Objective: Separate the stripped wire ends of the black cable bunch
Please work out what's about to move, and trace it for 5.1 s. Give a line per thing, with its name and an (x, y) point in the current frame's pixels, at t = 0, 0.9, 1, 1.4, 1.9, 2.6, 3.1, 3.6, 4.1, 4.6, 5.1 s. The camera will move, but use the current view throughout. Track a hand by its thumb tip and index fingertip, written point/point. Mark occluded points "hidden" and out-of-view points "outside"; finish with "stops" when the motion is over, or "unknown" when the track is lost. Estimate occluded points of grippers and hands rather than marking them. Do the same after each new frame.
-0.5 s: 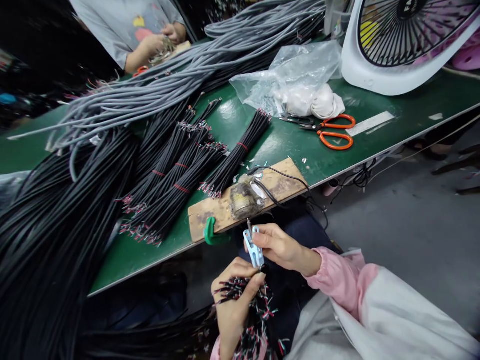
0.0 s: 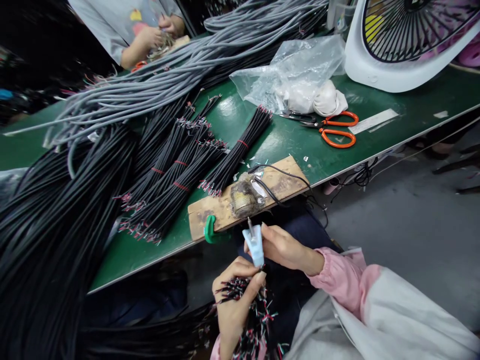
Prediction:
black cable bunch with stripped ends: (253, 305) (262, 332) (267, 335) (271, 326) (269, 326) (271, 330) (265, 327) (259, 339) (263, 336) (253, 330) (258, 318)
left hand: (260, 275)/(258, 279) (273, 288)/(277, 302) (279, 291)/(281, 299) (279, 285)/(276, 292) (274, 288)/(274, 298) (281, 289)/(279, 298) (272, 284)/(270, 287) (264, 294)/(269, 302) (273, 287)/(270, 291) (264, 285)/(266, 295) (271, 282)/(271, 290)
right hand: (262, 225)/(252, 252) (267, 282)/(270, 282) (266, 293)/(267, 285) (263, 287)/(267, 289) (265, 283)/(271, 286) (263, 290)/(279, 285) (266, 279)/(265, 284) (265, 277)/(262, 278) (267, 279)/(275, 284) (269, 275)/(263, 278) (271, 270)/(269, 277)

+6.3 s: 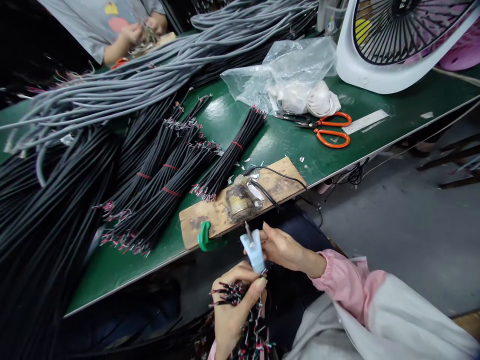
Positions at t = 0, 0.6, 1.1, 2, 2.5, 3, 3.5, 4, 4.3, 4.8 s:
black cable bunch with stripped ends: (251, 312) (264, 338) (262, 350) (275, 357) (274, 357) (271, 348) (271, 345) (260, 332) (253, 326) (253, 316)
left hand: (263, 279)/(261, 289) (270, 292)/(266, 306) (268, 296)/(274, 310) (275, 306)/(278, 314) (275, 306)/(276, 321) (274, 298)/(271, 311) (274, 296)/(272, 309) (269, 292)/(270, 299) (263, 287)/(261, 291) (263, 278)/(260, 285)
right hand: (264, 222)/(250, 255) (270, 288)/(270, 290) (274, 285)/(273, 289) (278, 289)/(276, 292) (274, 298)/(274, 300) (278, 288)/(274, 294) (274, 294)/(266, 288) (266, 274)/(266, 272) (257, 234)/(246, 258) (252, 235)/(247, 252)

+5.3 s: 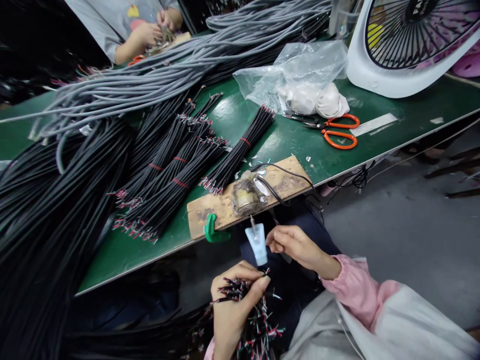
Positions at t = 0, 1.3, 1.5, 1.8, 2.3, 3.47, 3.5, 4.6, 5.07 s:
black cable bunch with stripped ends: (255, 314) (269, 346) (268, 348) (265, 348) (268, 346) (254, 308) (255, 309) (251, 344) (262, 353)
left hand: (266, 276)/(264, 283) (271, 292)/(272, 300) (271, 294)/(271, 301) (267, 293)/(268, 299) (275, 296)/(276, 308) (264, 273)/(261, 277) (264, 274)/(262, 277) (257, 297)/(262, 309) (277, 298)/(277, 311)
right hand: (273, 234)/(267, 246) (277, 286)/(271, 287) (278, 285)/(271, 287) (276, 287)/(271, 288) (275, 291)/(275, 291) (270, 221)/(259, 249) (272, 223)/(261, 249) (276, 289)/(269, 291) (266, 297)/(267, 295)

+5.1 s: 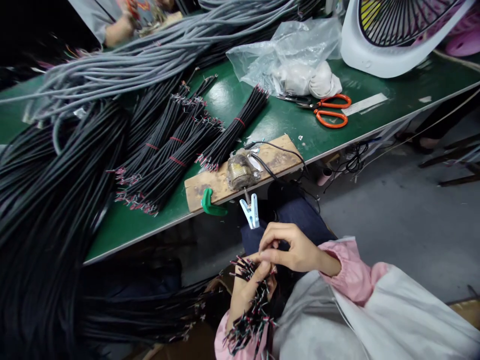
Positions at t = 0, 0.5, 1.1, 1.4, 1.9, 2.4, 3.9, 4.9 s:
black cable bunch with stripped ends: (255, 300) (260, 302) (257, 303) (256, 298) (254, 287) (247, 269) (264, 290) (268, 286)
left hand: (269, 260)/(270, 273) (267, 262)/(263, 272) (261, 264)/(266, 274) (263, 261)/(266, 273) (262, 255)/(263, 264) (253, 237)/(253, 244) (268, 255)/(265, 266) (269, 252)/(270, 261)
right hand: (259, 257)/(260, 256) (263, 252)/(267, 254) (270, 256)/(267, 257) (266, 258)/(266, 259) (262, 236)/(264, 241) (253, 198)/(243, 218) (262, 247)/(268, 250) (261, 245)/(267, 251)

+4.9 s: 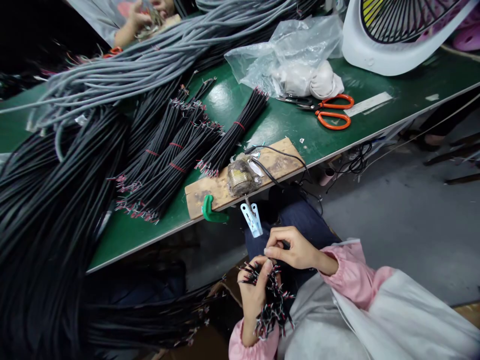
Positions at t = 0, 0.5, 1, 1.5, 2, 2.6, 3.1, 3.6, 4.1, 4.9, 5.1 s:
black cable bunch with stripped ends: (271, 295) (270, 295) (270, 294) (258, 302) (256, 301) (252, 291) (255, 286) (248, 283) (249, 272) (252, 293) (272, 291)
left hand: (272, 259)/(273, 268) (271, 259)/(271, 269) (271, 258)/(269, 270) (263, 262)/(266, 271) (260, 258)/(263, 267) (256, 254)/(258, 265) (259, 251)/(260, 264) (253, 255)/(252, 256) (260, 244)/(259, 247) (264, 252)/(266, 265) (280, 259)/(273, 261)
right hand: (263, 252)/(270, 258) (265, 253)/(270, 257) (265, 250)/(270, 256) (267, 255)/(266, 256) (267, 250)/(263, 252) (263, 247)/(258, 248) (257, 249)/(263, 249) (248, 205)/(255, 220) (247, 201)/(245, 222) (261, 242)/(263, 241) (259, 266)/(262, 259)

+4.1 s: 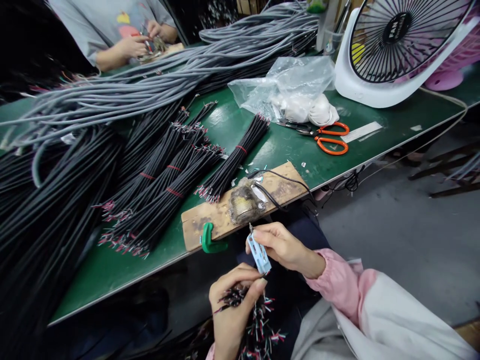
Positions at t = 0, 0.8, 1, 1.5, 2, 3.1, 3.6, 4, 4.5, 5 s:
black cable bunch with stripped ends: (255, 316) (256, 341) (279, 335) (277, 355) (268, 348) (249, 321) (254, 338) (257, 356) (252, 354) (253, 356)
left hand: (265, 279)/(264, 283) (269, 286)/(270, 301) (285, 292)/(276, 294) (277, 304)/(279, 317) (272, 295)/(276, 305) (260, 280)/(263, 290) (267, 290)/(268, 298) (269, 304)/(274, 314) (266, 301)/(271, 316) (264, 304)/(267, 321)
right hand: (252, 233)/(249, 254) (266, 275)/(266, 272) (264, 304)/(266, 295) (274, 295)/(274, 298) (271, 292)/(274, 292) (264, 230)/(254, 258) (269, 263)/(271, 268) (274, 296)/(285, 307) (278, 291)/(281, 307) (278, 290)/(280, 305)

